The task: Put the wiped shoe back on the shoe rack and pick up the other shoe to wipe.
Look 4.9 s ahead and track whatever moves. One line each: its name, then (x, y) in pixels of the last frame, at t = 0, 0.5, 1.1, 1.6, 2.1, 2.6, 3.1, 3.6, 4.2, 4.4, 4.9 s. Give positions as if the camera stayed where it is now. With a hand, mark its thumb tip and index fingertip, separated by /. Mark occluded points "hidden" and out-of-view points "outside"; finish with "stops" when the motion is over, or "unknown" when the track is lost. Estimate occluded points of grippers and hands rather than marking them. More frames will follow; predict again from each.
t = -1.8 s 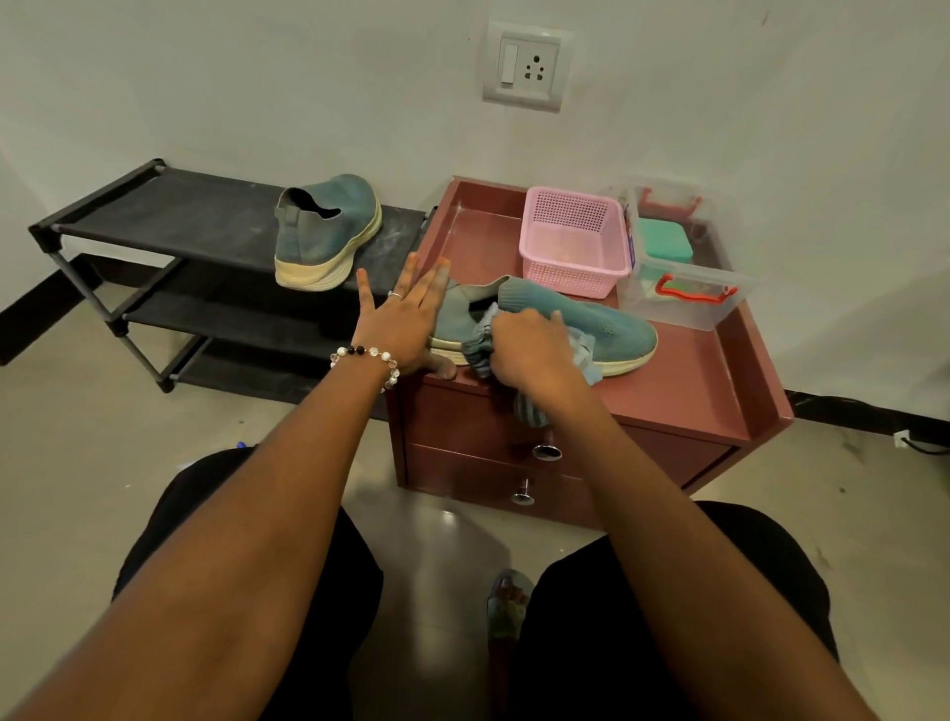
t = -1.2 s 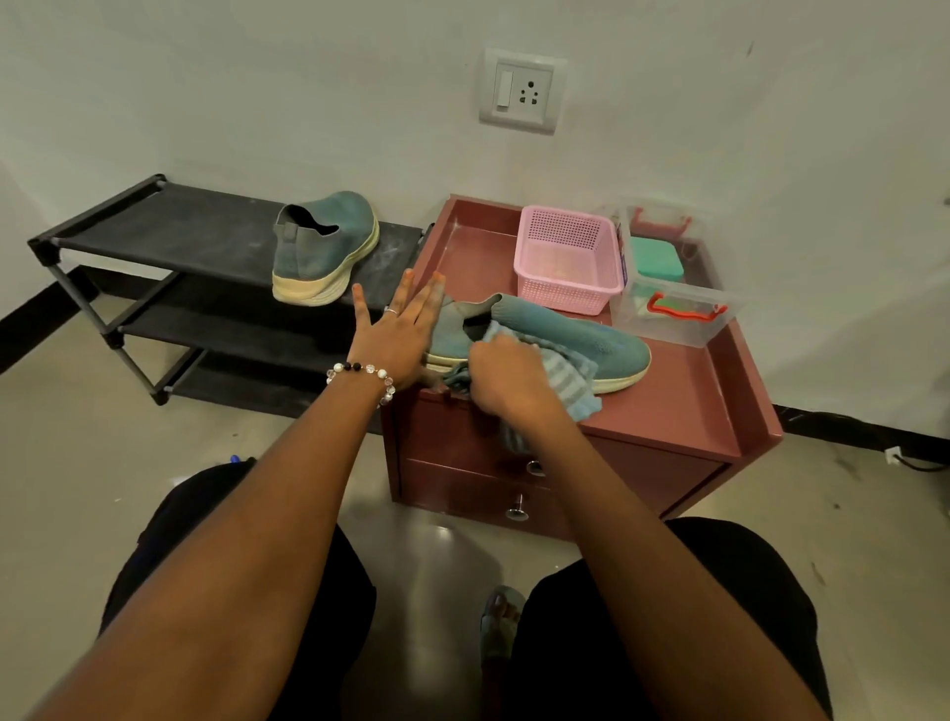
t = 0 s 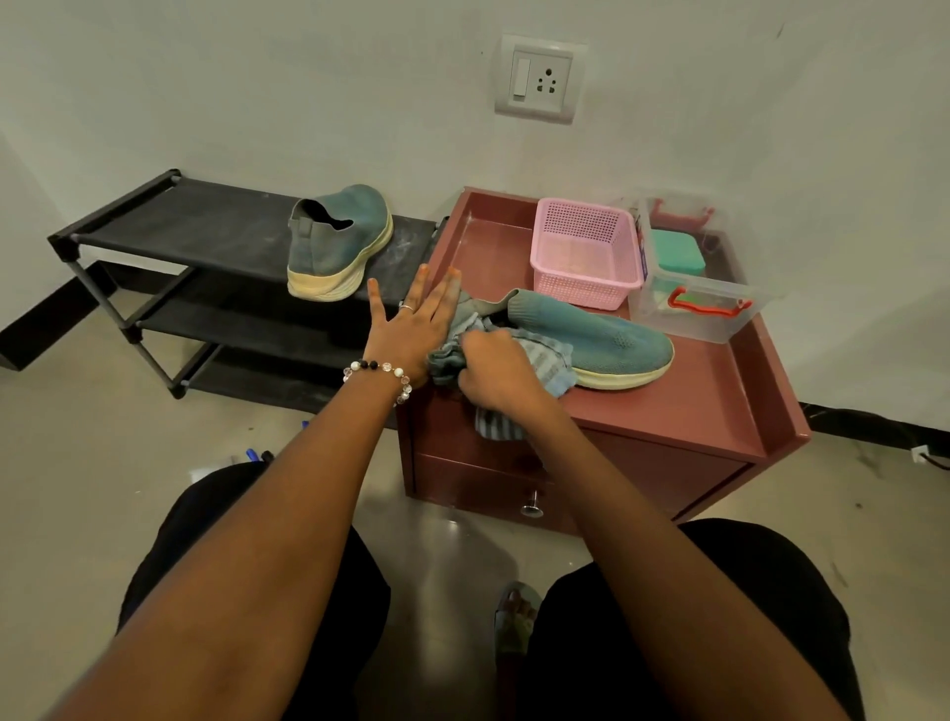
teal slip-on shoe: (558, 333) (558, 332) (558, 334) (556, 332) (556, 332) (557, 331) (556, 339) (548, 328) (548, 327) (552, 329) (577, 346)
blue striped cloth: (520, 366) (523, 362) (501, 371) (499, 369) (501, 364) (553, 369) (633, 322) (541, 372) (542, 371) (519, 371) (485, 346)
left hand: (444, 335)/(455, 267) (440, 341)/(453, 267) (447, 351)/(453, 269) (448, 347)/(452, 268) (448, 341)/(452, 268) (465, 369)/(454, 268) (488, 354)/(481, 271) (448, 388)/(460, 328) (441, 415)/(457, 335) (441, 417)/(453, 337) (451, 410)/(458, 345)
right hand: (473, 365)/(473, 353) (481, 368)/(477, 355) (498, 375)/(469, 347) (495, 373)/(471, 348) (497, 390)/(462, 331) (517, 372)/(509, 354) (664, 330)/(654, 293) (546, 377)/(516, 343) (535, 371)/(522, 360) (512, 369)/(475, 341) (514, 346)/(481, 305)

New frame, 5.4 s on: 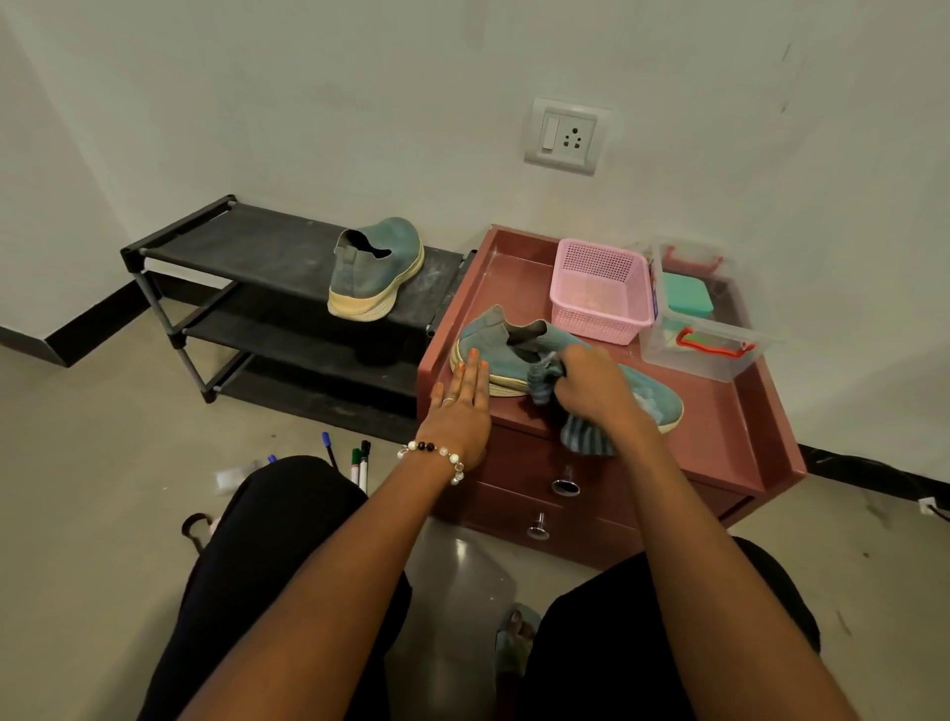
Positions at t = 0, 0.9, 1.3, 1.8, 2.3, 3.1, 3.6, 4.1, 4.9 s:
teal slip-on shoe: (555, 357) (571, 357) (527, 369) (556, 370) (569, 380) (559, 368) stops
blue striped cloth: (564, 398) (536, 403) (548, 373) (608, 431) (666, 324) (603, 414) (599, 412) (592, 414) (590, 425)
left hand: (463, 428)/(478, 357) (467, 410)/(477, 356) (468, 416)/(477, 355) (467, 411)/(477, 353) (510, 418)/(542, 362) (522, 407)/(538, 362) (523, 409)/(537, 358) (529, 410)/(535, 362) (499, 426)/(537, 360)
right hand: (572, 374)/(563, 369) (548, 394)/(523, 370) (578, 366)/(556, 335) (610, 417)/(595, 416) (676, 349)/(673, 292) (594, 419)/(568, 406) (581, 416)/(543, 390) (580, 412)/(546, 389) (583, 410)/(572, 401)

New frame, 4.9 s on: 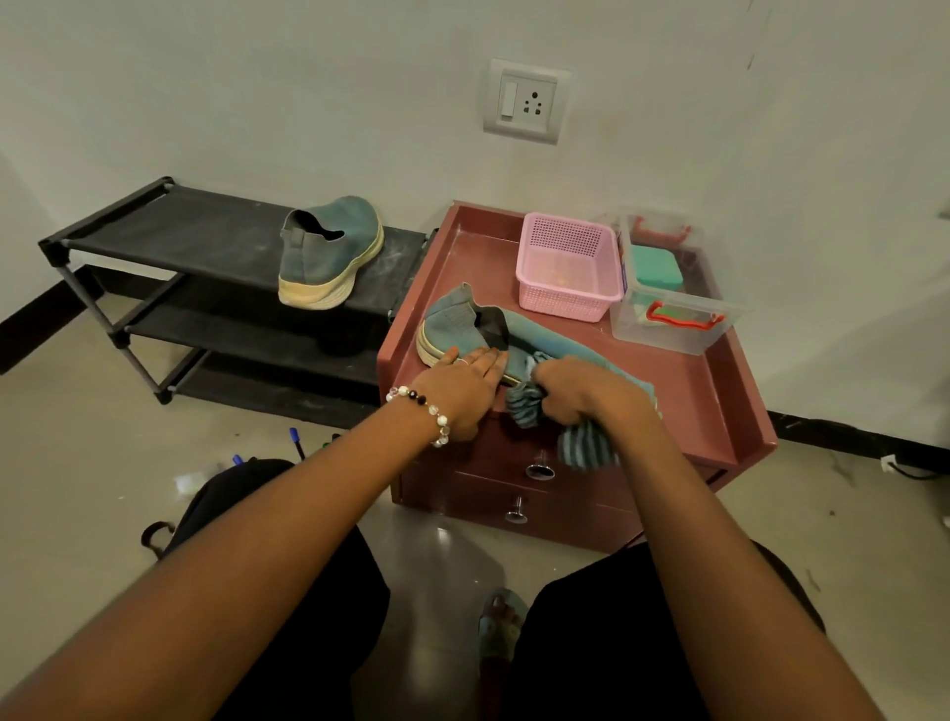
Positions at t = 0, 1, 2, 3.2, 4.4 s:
teal slip-on shoe: (527, 348) (527, 341) (519, 361) (513, 353) (510, 340)
blue striped cloth: (561, 407) (548, 397) (622, 406) (576, 430) (560, 403)
left hand: (467, 414)/(504, 342) (453, 406)/(491, 339) (461, 394)/(486, 341) (467, 400)/(507, 349) (469, 412)/(505, 350)
right hand: (553, 393)/(542, 383) (541, 389)/(517, 372) (628, 390)/(589, 390) (579, 426)/(563, 430) (552, 404)/(518, 390)

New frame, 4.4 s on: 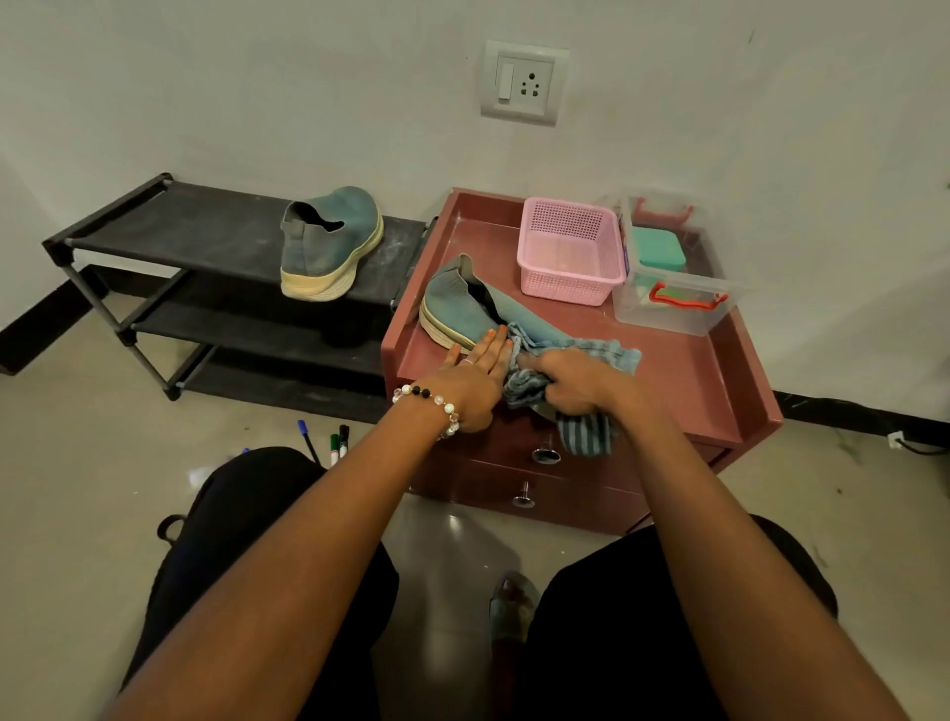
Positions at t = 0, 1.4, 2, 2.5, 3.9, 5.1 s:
teal slip-on shoe: (512, 326) (513, 328) (516, 334) (515, 324) (487, 308) (487, 333)
blue striped cloth: (564, 387) (569, 398) (586, 414) (568, 396) (517, 336) (508, 327)
left hand: (473, 398)/(508, 335) (506, 419)/(504, 335) (505, 420)/(503, 336) (496, 417)/(502, 334) (498, 398)/(500, 362) (487, 368)/(471, 318)
right hand: (555, 388)/(522, 375) (562, 403)/(529, 388) (580, 409)/(553, 409) (548, 401)/(517, 384) (515, 369)/(494, 336) (528, 354)/(512, 319)

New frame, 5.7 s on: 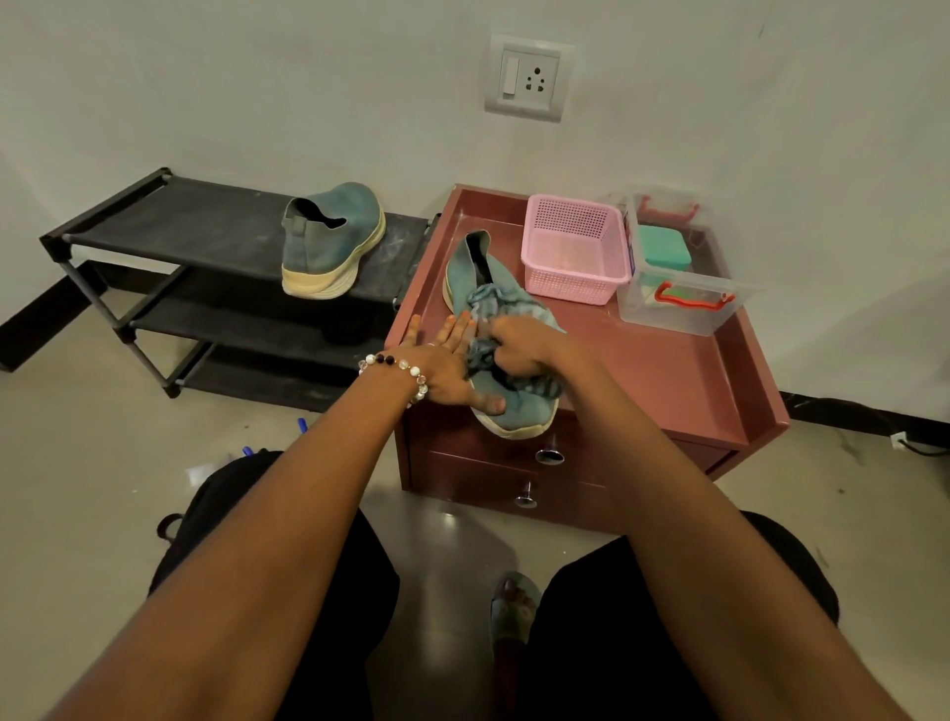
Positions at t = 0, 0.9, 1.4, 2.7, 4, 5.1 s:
teal slip-on shoe: (493, 309) (491, 309) (492, 309) (489, 316) (498, 329) (499, 335)
blue striped cloth: (512, 333) (509, 349) (516, 337) (525, 357) (520, 399) (531, 415)
left hand: (503, 403)/(470, 332) (509, 412)/(477, 333) (509, 417)/(473, 314) (513, 417)/(473, 316) (472, 403)/(474, 318) (483, 414)/(473, 317)
right hand: (503, 352)/(492, 352) (503, 352)/(492, 351) (496, 376)/(488, 321) (522, 380)/(507, 371) (516, 412)/(511, 409) (551, 429)/(519, 403)

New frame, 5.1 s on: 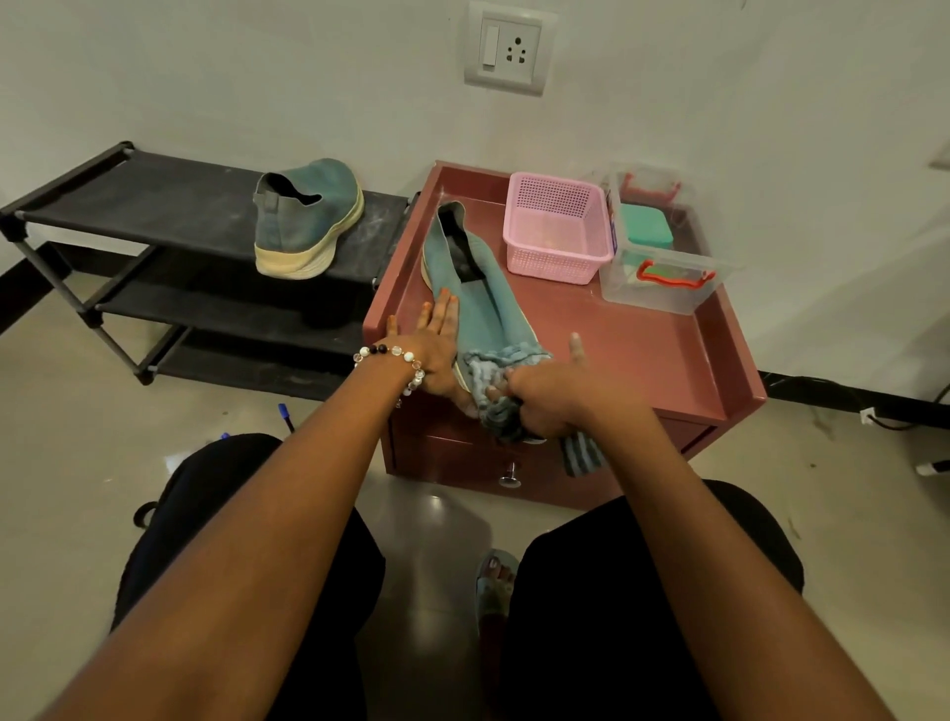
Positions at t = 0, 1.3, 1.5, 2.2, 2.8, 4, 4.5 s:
blue striped cloth: (514, 394) (531, 373) (521, 373) (507, 356) (508, 356) (490, 294) (509, 354)
left hand: (465, 394)/(455, 296) (503, 426)/(478, 314) (497, 429)/(480, 318) (476, 425)/(472, 319) (468, 419)/(468, 313) (469, 407)/(465, 319) (468, 408)/(463, 310)
right hand: (533, 407)/(501, 382) (537, 398)/(521, 369) (532, 396)/(512, 362) (510, 390)/(505, 340) (511, 386)/(499, 357) (495, 321)/(480, 275) (513, 362)/(501, 347)

